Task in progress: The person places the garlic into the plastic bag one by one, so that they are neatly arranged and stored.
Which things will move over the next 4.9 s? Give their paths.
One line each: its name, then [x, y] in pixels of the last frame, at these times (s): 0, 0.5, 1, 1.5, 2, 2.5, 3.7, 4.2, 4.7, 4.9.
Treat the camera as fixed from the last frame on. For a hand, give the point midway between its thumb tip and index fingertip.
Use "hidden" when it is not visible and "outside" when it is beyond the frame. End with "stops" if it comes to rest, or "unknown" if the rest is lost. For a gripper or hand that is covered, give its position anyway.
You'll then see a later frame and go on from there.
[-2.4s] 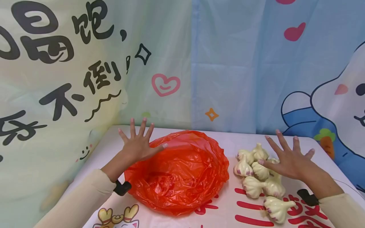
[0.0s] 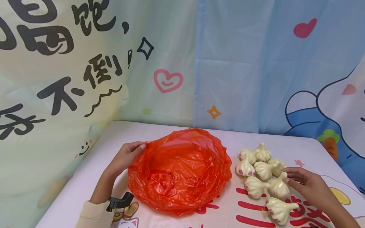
white garlic bulb: [278, 188] [286, 176] [272, 172] [257, 167] [223, 163] [205, 153] [179, 149] [177, 150] [174, 151] [174, 150]
left hand: [153, 144] [153, 144] [154, 145] [155, 146] [157, 146] stops
right hand: [284, 172] [291, 164] [280, 158] [266, 154] [233, 150] [215, 141] [189, 137] [185, 139] [182, 141] [182, 139]

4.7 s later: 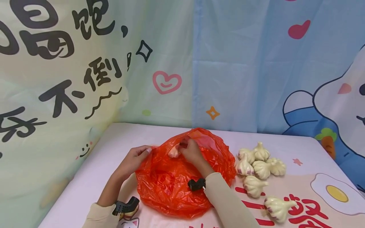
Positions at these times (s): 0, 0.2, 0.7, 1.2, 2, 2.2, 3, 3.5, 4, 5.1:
white garlic bulb: [278, 208] [278, 208] [278, 208] [278, 208] [278, 208] [278, 208] [278, 208] [278, 208] [278, 208] [269, 202]
right hand: [182, 141] [182, 140] [184, 142] [191, 149] [226, 160] [238, 160] [290, 182] [291, 191] [284, 200] [274, 187]

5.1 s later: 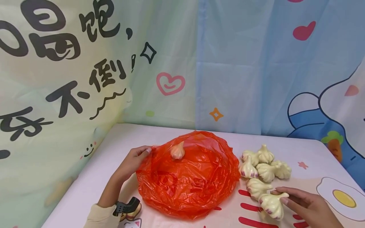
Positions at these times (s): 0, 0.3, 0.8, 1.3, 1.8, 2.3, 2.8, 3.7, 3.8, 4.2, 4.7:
white garlic bulb: [272, 205] [265, 201] [254, 190] [243, 178] [232, 171] [223, 162] [215, 159] [197, 154] [195, 156] [192, 153] [192, 152]
right hand: [278, 190] [273, 187] [260, 176] [251, 165] [241, 159] [231, 151] [222, 148] [204, 143] [203, 145] [200, 142] [201, 141]

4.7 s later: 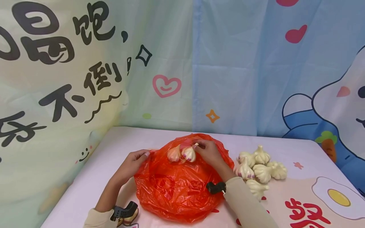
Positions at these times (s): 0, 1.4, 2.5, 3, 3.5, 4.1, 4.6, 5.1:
right hand: [198, 143] [198, 139] [209, 156] [225, 156] [241, 160] [259, 169] [265, 175] [261, 180]

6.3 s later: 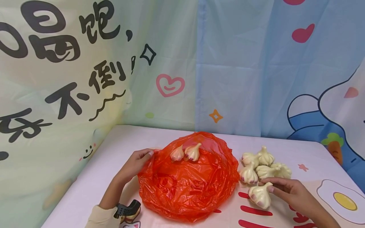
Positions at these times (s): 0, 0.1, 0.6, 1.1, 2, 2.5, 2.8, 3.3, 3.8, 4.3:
white garlic bulb: [260, 196] [259, 195] [255, 193] [254, 188] [241, 175] [234, 169] [232, 167] [222, 161] [212, 157] [202, 156]
right hand: [265, 182] [264, 181] [261, 178] [260, 173] [247, 161] [241, 156] [240, 154] [230, 149] [219, 145] [210, 145]

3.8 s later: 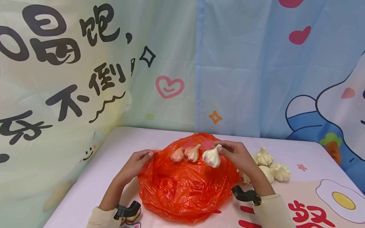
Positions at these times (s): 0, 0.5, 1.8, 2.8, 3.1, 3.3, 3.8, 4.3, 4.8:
white garlic bulb: [212, 157] [202, 156] [206, 158] stops
right hand: [219, 145] [209, 145] [212, 148] [213, 145] [218, 146] [221, 148] [230, 151] [243, 152] [252, 152]

